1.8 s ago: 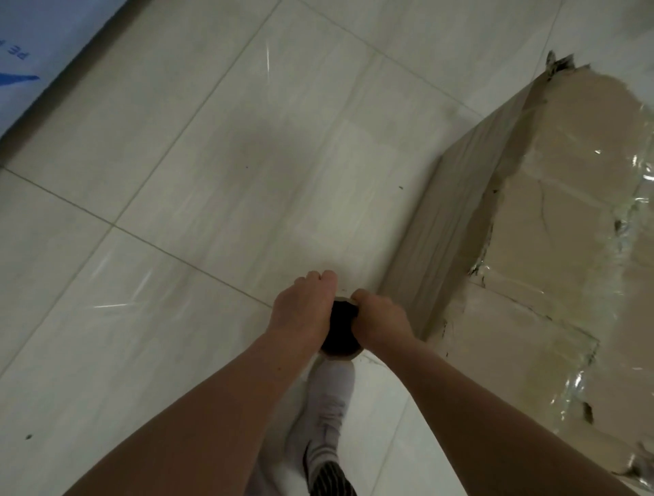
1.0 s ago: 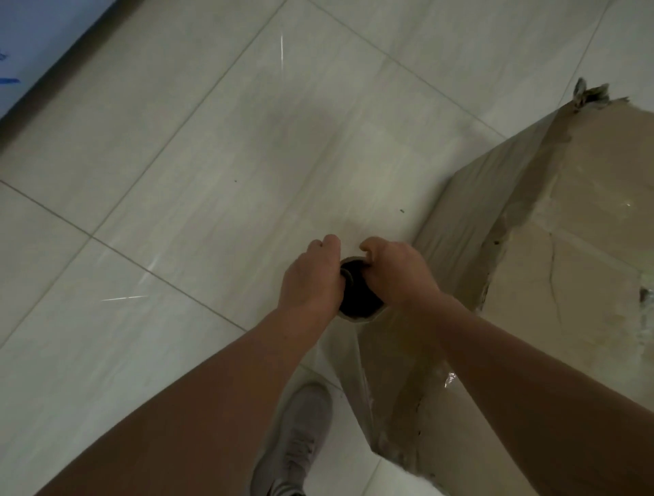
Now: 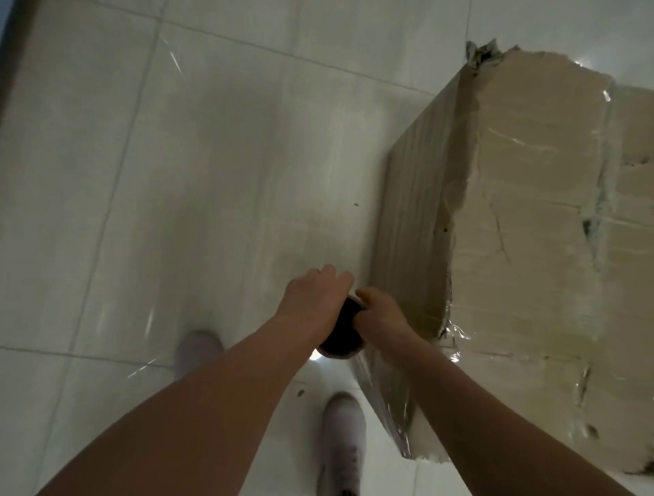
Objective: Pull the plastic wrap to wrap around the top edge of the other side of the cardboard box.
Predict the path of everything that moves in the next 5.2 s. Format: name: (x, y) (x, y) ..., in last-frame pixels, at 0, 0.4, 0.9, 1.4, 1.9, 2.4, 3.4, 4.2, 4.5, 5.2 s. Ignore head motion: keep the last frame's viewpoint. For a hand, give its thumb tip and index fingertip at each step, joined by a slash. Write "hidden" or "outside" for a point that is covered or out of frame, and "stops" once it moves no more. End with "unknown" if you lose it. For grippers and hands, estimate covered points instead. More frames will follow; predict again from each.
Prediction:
yellowish plastic wrap roll: (341, 327) (341, 246) (349, 257) (361, 240) (354, 220) (338, 234) (365, 159) (378, 142) (384, 105) (361, 120)
left hand: (335, 290)/(341, 272) (320, 226)/(319, 218) (325, 240)/(322, 225) (341, 216)/(349, 202) (334, 192)/(333, 183) (336, 191)/(343, 177) (344, 136)/(342, 125) (371, 108)/(374, 102) (376, 76)/(371, 62) (354, 87)/(361, 73)
right hand: (358, 321)/(358, 287) (356, 226)/(345, 204) (352, 265)/(356, 260) (380, 233)/(371, 237) (364, 195)/(365, 182) (350, 224)/(360, 216) (382, 151)/(385, 146) (395, 141)/(394, 144) (386, 82)/(381, 82) (378, 121)/(378, 130)

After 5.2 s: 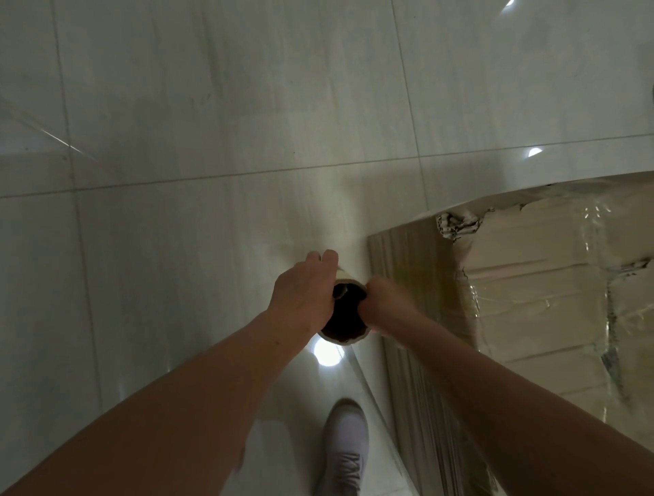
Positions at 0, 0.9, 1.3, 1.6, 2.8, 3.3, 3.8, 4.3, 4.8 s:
yellowish plastic wrap roll: (344, 311) (327, 275) (347, 226) (364, 210) (405, 171) (402, 160) (430, 150) (432, 153) (465, 114)
left hand: (327, 283)/(329, 262) (301, 255)/(297, 235) (328, 211)/(319, 199) (338, 194)/(329, 184) (382, 157)/(375, 146) (385, 148)/(374, 139) (409, 134)/(405, 124) (436, 110)/(448, 97) (461, 86)/(458, 76)
right hand: (363, 301)/(363, 300) (348, 282)/(347, 286) (348, 200)/(347, 193) (370, 183)/(367, 178) (411, 151)/(416, 160) (423, 154)/(415, 161) (444, 127)/(441, 130) (447, 152)/(442, 158) (481, 100)/(471, 100)

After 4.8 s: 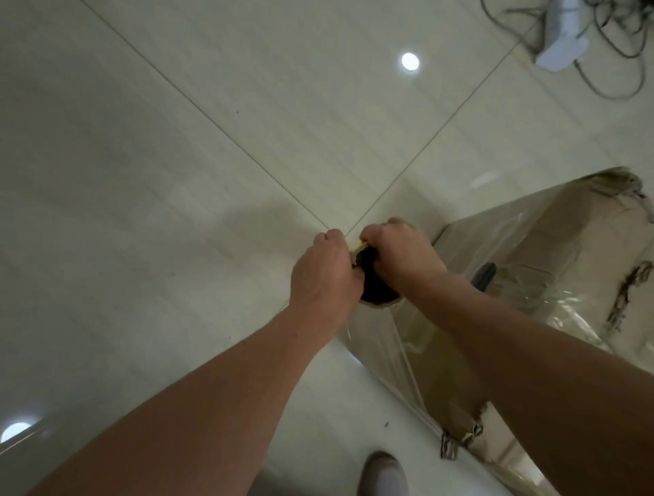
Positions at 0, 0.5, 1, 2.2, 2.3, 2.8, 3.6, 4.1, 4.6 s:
yellowish plastic wrap roll: (374, 275) (371, 283) (385, 248) (380, 223) (379, 223) (393, 215) (395, 203) (377, 203) (380, 196)
left hand: (351, 258)/(340, 244) (357, 256)/(349, 239) (375, 225)/(359, 210) (370, 201)/(368, 180) (370, 203)/(366, 181) (401, 184)/(391, 168) (390, 210)/(399, 195) (361, 210)/(380, 189) (395, 232)/(417, 205)
right hand: (377, 246)/(366, 240) (393, 262)/(389, 249) (386, 216)/(380, 203) (413, 201)/(416, 184) (415, 211)/(425, 193) (433, 188)/(430, 173) (440, 174)/(441, 169) (419, 180)/(424, 173) (449, 194)/(458, 165)

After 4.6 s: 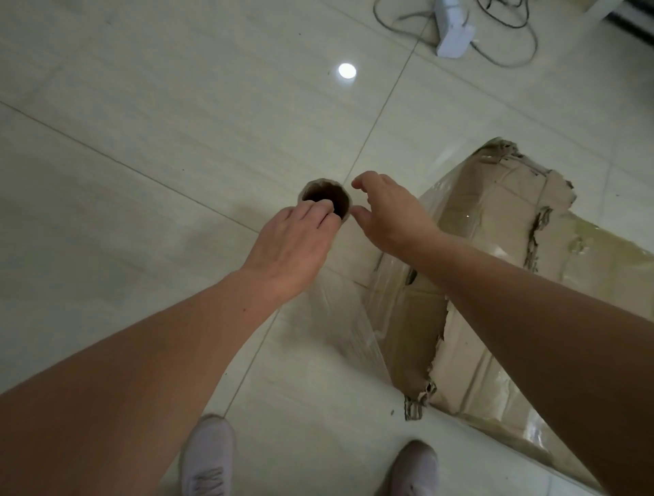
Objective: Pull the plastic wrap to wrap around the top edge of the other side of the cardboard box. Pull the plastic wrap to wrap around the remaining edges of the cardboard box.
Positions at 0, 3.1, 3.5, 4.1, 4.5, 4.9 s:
yellowish plastic wrap roll: (323, 210) (315, 225) stops

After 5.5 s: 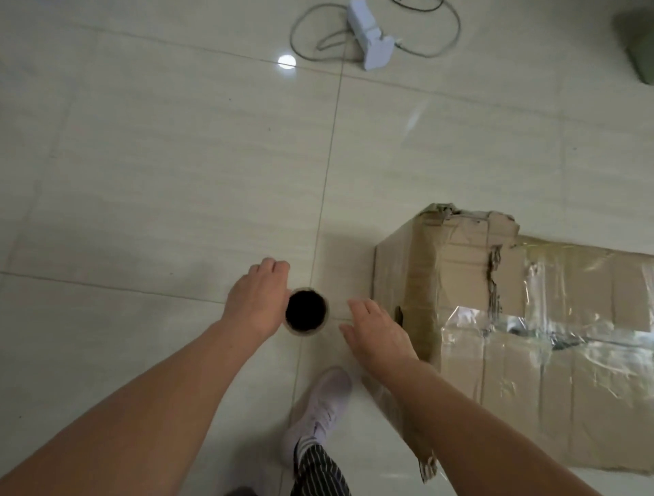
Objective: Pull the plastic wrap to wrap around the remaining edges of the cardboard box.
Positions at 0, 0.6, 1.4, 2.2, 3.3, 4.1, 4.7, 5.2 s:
yellowish plastic wrap roll: (306, 311) (306, 324) (334, 269) (350, 236) (366, 214) (382, 199) (392, 196) (405, 198)
left hand: (288, 282)/(285, 264) (299, 284)/(313, 275) (320, 233)/(321, 226) (327, 203)/(333, 193) (349, 180)/(352, 172) (377, 160)/(381, 151) (391, 155)/(392, 148) (412, 148)/(419, 146)
right hand: (341, 320)/(346, 299) (326, 312)/(333, 304) (345, 254)/(354, 247) (359, 209)/(359, 203) (378, 181)/(374, 177) (399, 165)/(396, 165) (411, 181)/(419, 180) (431, 175)/(431, 176)

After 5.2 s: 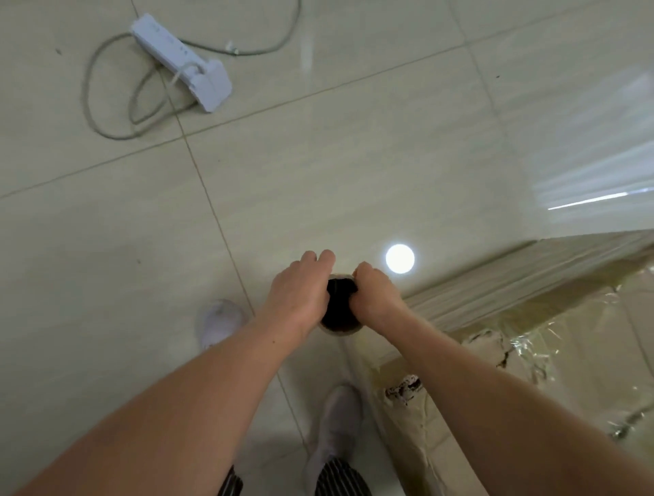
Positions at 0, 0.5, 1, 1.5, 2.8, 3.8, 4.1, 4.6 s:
yellowish plastic wrap roll: (341, 304) (372, 264) (378, 266) (421, 246) (472, 227) (491, 218) (494, 211) (494, 197)
left hand: (315, 281)/(323, 269) (345, 241)/(354, 228) (364, 232)/(384, 220) (405, 215)/(415, 206) (466, 203)/(476, 192) (486, 196)/(495, 183) (489, 197)/(493, 183) (488, 182)/(497, 171)
right hand: (358, 289)/(358, 280) (389, 244)/(389, 229) (392, 272)/(395, 273) (435, 228)/(429, 224) (486, 215)/(472, 210) (516, 220)/(502, 210) (519, 219)/(513, 208) (514, 200)/(513, 191)

